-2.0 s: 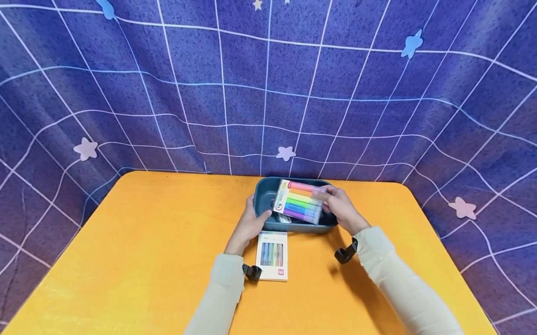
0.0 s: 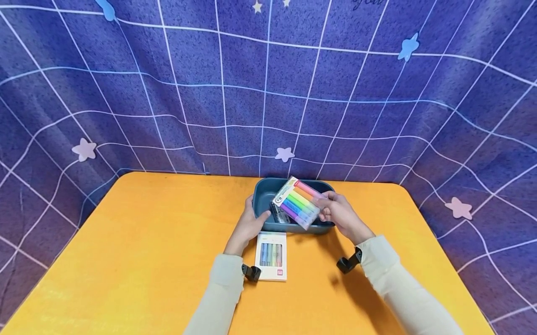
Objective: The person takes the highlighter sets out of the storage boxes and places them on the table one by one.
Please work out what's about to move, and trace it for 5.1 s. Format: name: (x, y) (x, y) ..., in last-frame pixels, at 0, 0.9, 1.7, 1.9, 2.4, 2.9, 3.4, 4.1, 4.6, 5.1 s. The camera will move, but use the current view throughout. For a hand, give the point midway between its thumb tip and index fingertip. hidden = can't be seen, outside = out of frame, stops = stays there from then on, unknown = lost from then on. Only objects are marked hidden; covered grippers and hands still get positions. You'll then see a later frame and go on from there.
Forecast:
rainbow neon highlighter pack: (299, 203) (299, 206) (300, 209) (302, 210) (306, 216) (308, 224) (305, 231) (303, 241) (307, 250) (305, 256)
right hand: (310, 201) (310, 204) (313, 208) (314, 211) (318, 219) (321, 229) (317, 237) (313, 249) (316, 260) (314, 267)

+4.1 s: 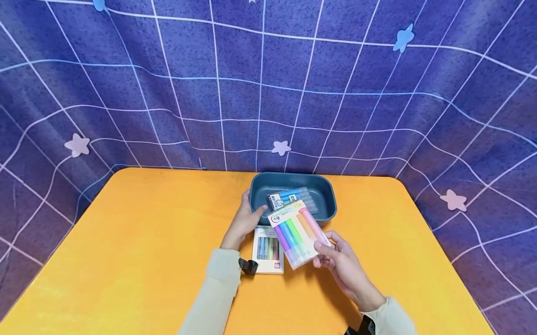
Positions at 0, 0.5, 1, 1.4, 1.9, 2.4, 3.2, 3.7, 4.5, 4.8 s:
rainbow neon highlighter pack: (300, 234) (303, 243) (302, 249) (303, 252) (304, 255) (304, 255) (307, 255) stops
right hand: (309, 242) (313, 252) (311, 259) (311, 264) (311, 269) (310, 270) (312, 267) stops

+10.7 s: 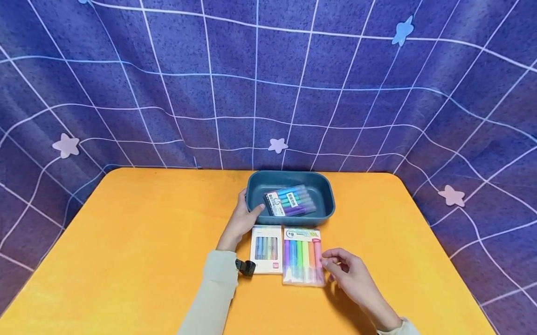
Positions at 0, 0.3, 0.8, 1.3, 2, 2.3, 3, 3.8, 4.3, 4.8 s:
right hand: (316, 259) (316, 257) (315, 256) (317, 252) (317, 248) (316, 246) (314, 243) (316, 232) (316, 229) (311, 223)

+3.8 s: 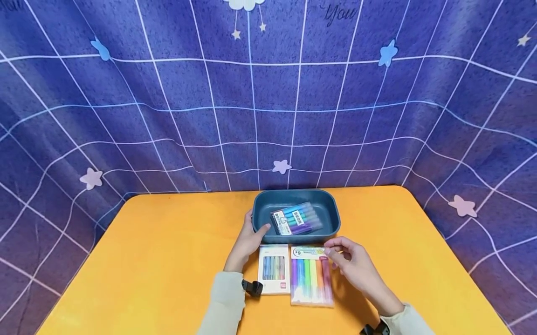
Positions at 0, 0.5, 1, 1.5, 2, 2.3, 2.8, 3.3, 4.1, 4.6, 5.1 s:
right hand: (319, 248) (320, 245) (315, 238) (312, 235) (309, 232) (306, 230) (305, 227) (307, 223) (305, 218) (305, 214) (303, 211)

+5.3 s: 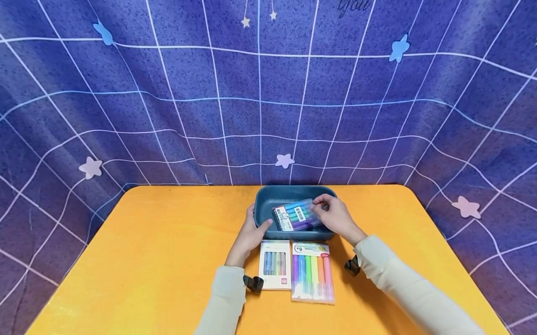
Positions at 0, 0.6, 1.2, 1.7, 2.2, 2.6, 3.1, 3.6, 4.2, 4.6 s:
right hand: (306, 206) (305, 201) (301, 198) (299, 197) (300, 199) (301, 202) (303, 206) (302, 211) stops

